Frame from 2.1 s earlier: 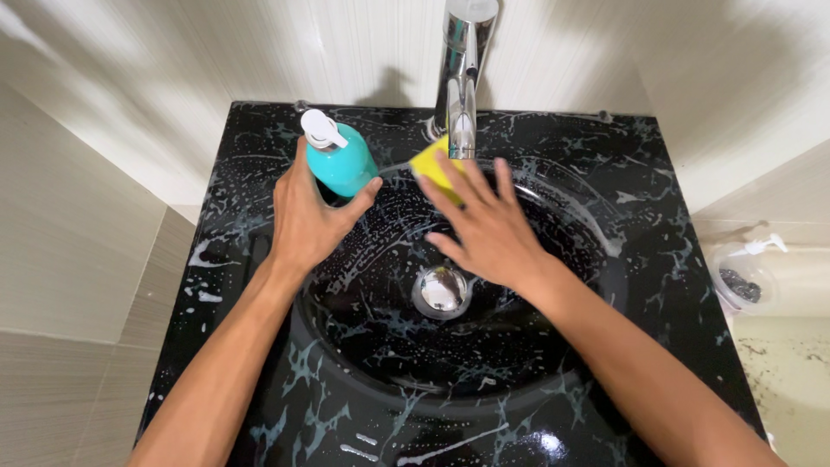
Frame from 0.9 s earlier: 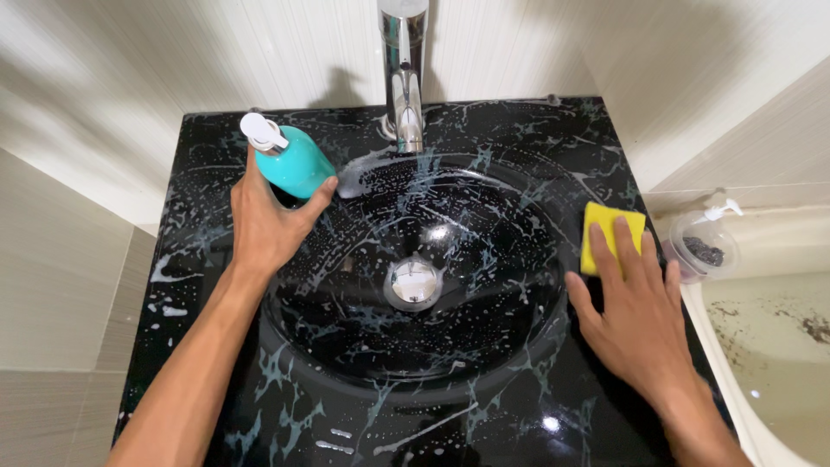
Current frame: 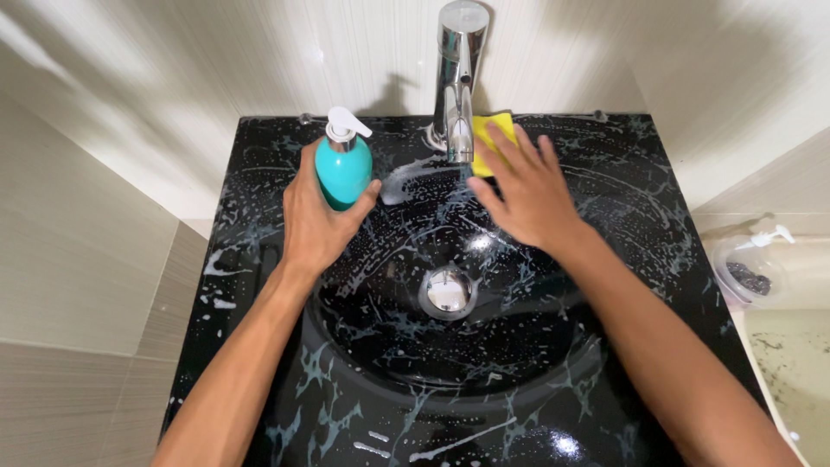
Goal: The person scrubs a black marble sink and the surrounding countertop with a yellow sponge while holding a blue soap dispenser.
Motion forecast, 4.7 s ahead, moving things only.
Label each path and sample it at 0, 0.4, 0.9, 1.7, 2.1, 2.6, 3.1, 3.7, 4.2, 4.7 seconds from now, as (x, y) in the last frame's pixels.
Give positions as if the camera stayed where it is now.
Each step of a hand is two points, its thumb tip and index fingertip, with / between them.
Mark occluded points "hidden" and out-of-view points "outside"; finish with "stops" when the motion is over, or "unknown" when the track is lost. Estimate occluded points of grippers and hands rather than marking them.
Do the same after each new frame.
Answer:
yellow sponge: (493, 143) (646, 131) (488, 127) (622, 128) (568, 133) (585, 132) (647, 128) (487, 134) (457, 173) (419, 142)
turquoise soap dispenser with white pump: (344, 165) (345, 162) (343, 165) (349, 164) (349, 167) (347, 166) (348, 166) (351, 171) (363, 175) (383, 183)
left hand: (378, 183)/(336, 138) (380, 182)/(338, 137) (380, 184)/(335, 134) (382, 185)/(341, 136) (383, 187)/(339, 135) (382, 188)/(339, 138) (382, 189)/(340, 138) (384, 190)/(343, 140) (395, 205)/(359, 160) (414, 206)/(385, 162)
right hand: (472, 181)/(479, 138) (620, 140)/(635, 118) (462, 161)/(473, 112) (582, 142)/(612, 113) (551, 152)/(567, 117) (565, 162)/(572, 124) (625, 142)/(639, 114) (461, 172)/(482, 111) (442, 198)/(448, 158) (406, 214)/(396, 151)

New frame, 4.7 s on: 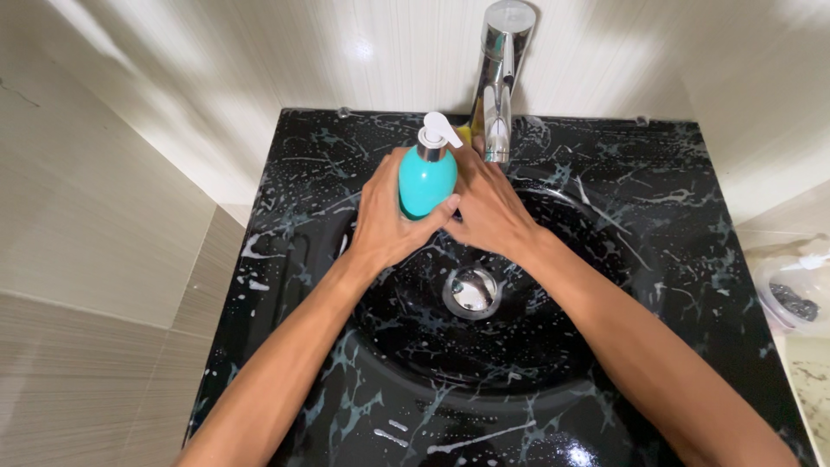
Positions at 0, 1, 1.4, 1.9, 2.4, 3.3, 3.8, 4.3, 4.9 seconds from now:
yellow sponge: (463, 137) (415, 144) (408, 146) (425, 127) (296, 114) (367, 118) (306, 147) (441, 162) (265, 172)
turquoise soap dispenser with white pump: (427, 175) (472, 240) (472, 244) (466, 252) (465, 251) (465, 258) (468, 258) (471, 257) (463, 262)
left hand: (456, 201)/(429, 155) (420, 176)/(424, 143) (403, 173)/(411, 151) (440, 154)/(446, 123) (320, 122)/(317, 110) (395, 135)/(394, 103) (358, 169)/(331, 121) (467, 205)/(479, 152) (328, 187)/(287, 145)
right hand: (443, 209)/(439, 144) (458, 292)/(468, 213) (458, 297)/(464, 227) (454, 300)/(463, 229) (459, 302)/(463, 237) (460, 308)/(466, 245) stops

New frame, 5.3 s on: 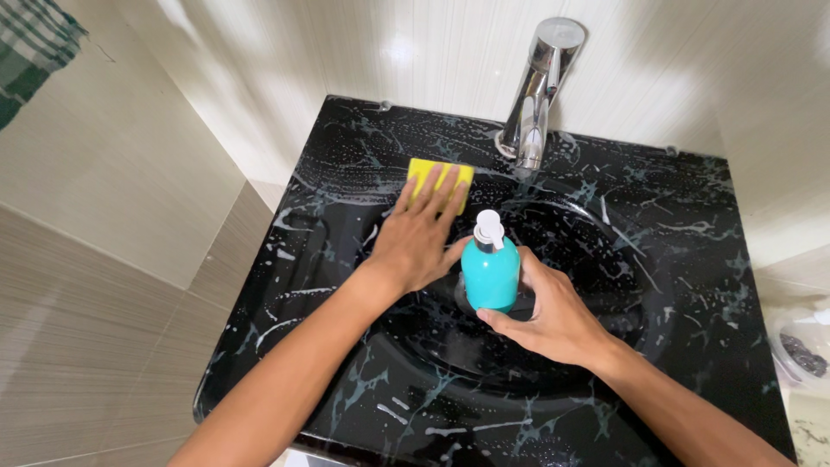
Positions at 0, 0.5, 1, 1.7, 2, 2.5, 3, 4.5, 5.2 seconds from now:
yellow sponge: (438, 185) (326, 168) (354, 211) (634, 233) (615, 213) (393, 157) (372, 183) (636, 223) (669, 275)
turquoise soap dispenser with white pump: (490, 270) (491, 271) (483, 274) (528, 291) (524, 294) (525, 281) (527, 270) (546, 270) (550, 275)
left hand: (476, 239)/(463, 176) (378, 191)/(345, 146) (401, 256)/(376, 194) (628, 311)/(665, 244) (615, 283)/(644, 219) (425, 196)/(413, 146) (427, 234)/(401, 164) (642, 299)/(669, 228) (657, 347)/(703, 291)
right hand: (481, 317)/(494, 257) (480, 319)/(492, 252) (479, 322)/(492, 265) (502, 335)/(526, 265) (504, 337)/(527, 269) (504, 330)/(529, 256) (503, 319)/(522, 249) (516, 323)/(538, 258) (519, 325)/(537, 285)

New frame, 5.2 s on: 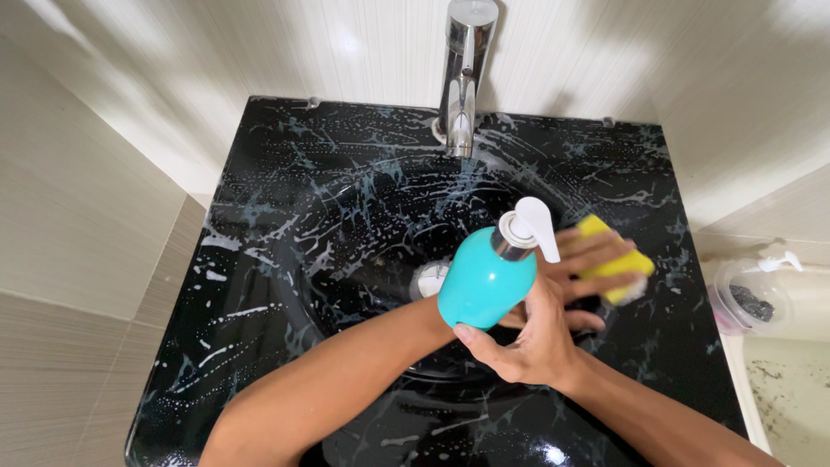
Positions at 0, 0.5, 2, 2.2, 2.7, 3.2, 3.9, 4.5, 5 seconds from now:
yellow sponge: (610, 258) (406, 170) (248, 120) (294, 131) (397, 166) (257, 138) (342, 183) (246, 215) (351, 202)
turquoise soap dispenser with white pump: (490, 274) (489, 269) (493, 258) stops
left hand: (605, 330)/(641, 271) (440, 222)/(437, 159) (311, 128)/(272, 96) (357, 155)/(320, 111) (433, 218)/(431, 156) (309, 158)/(279, 117) (385, 224)/(374, 166) (338, 239)/(265, 192) (391, 267)/(377, 200)
right hand: (463, 328)/(478, 285) (462, 324)/(482, 243) (465, 315)/(482, 249) stops

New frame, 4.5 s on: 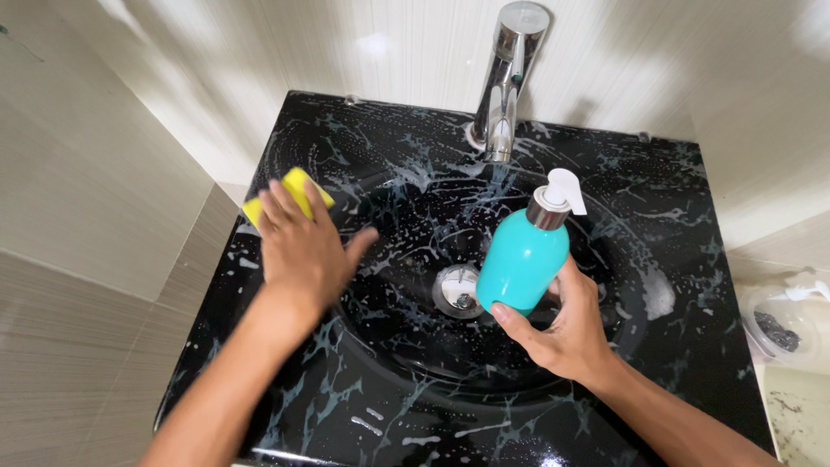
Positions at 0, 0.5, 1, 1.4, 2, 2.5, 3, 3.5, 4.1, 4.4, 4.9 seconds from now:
yellow sponge: (287, 201) (386, 195) (592, 220) (626, 240) (384, 173) (345, 233) (537, 199) (583, 240) (391, 267) (390, 274) (484, 219)
turquoise soap dispenser with white pump: (525, 256) (526, 254) (527, 269) (529, 277) (527, 272) (530, 268) (528, 273) (525, 275) (523, 279) stops
left hand: (372, 230)/(305, 181) (420, 261)/(411, 195) (581, 293)/(620, 231) (608, 303)/(650, 257) (430, 220)/(418, 159) (389, 282)/(373, 228) (492, 193)/(545, 183) (510, 195)/(570, 192) (446, 308)/(413, 255) (441, 310)/(406, 274) (461, 245)/(508, 219)
right hand: (496, 308)/(514, 241) (496, 306)/(516, 242) (500, 323)/(515, 270) (499, 329)/(521, 273) (497, 324)/(521, 249) (500, 321)/(519, 252) (499, 326)/(520, 256) (498, 326)/(518, 258) (496, 330)/(516, 257) stops

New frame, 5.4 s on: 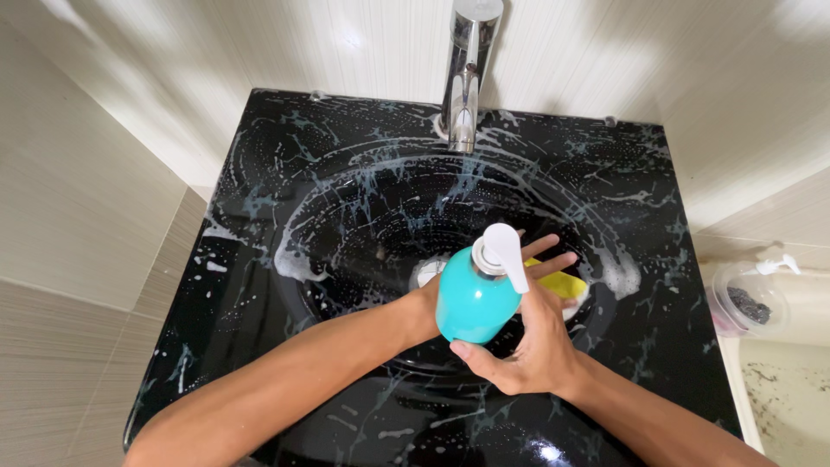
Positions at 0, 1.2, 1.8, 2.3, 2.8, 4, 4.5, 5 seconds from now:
yellow sponge: (555, 285) (427, 335) (461, 255) (402, 245) hidden (456, 248) (469, 327) (425, 243)
turquoise soap dispenser with white pump: (479, 292) (493, 266) (497, 262) (500, 259) stops
left hand: (506, 239)/(549, 230) (392, 350)/(437, 338) (506, 338)/(514, 320) (455, 311)/(412, 269) (486, 327)/(468, 337) (456, 283)/(451, 263) (469, 315)/(466, 302) (438, 301)/(437, 267)
right hand: (459, 344)/(481, 262) (467, 318)/(484, 252) (469, 313)/(488, 248) (473, 311)/(492, 248) (474, 310)/(493, 246) stops

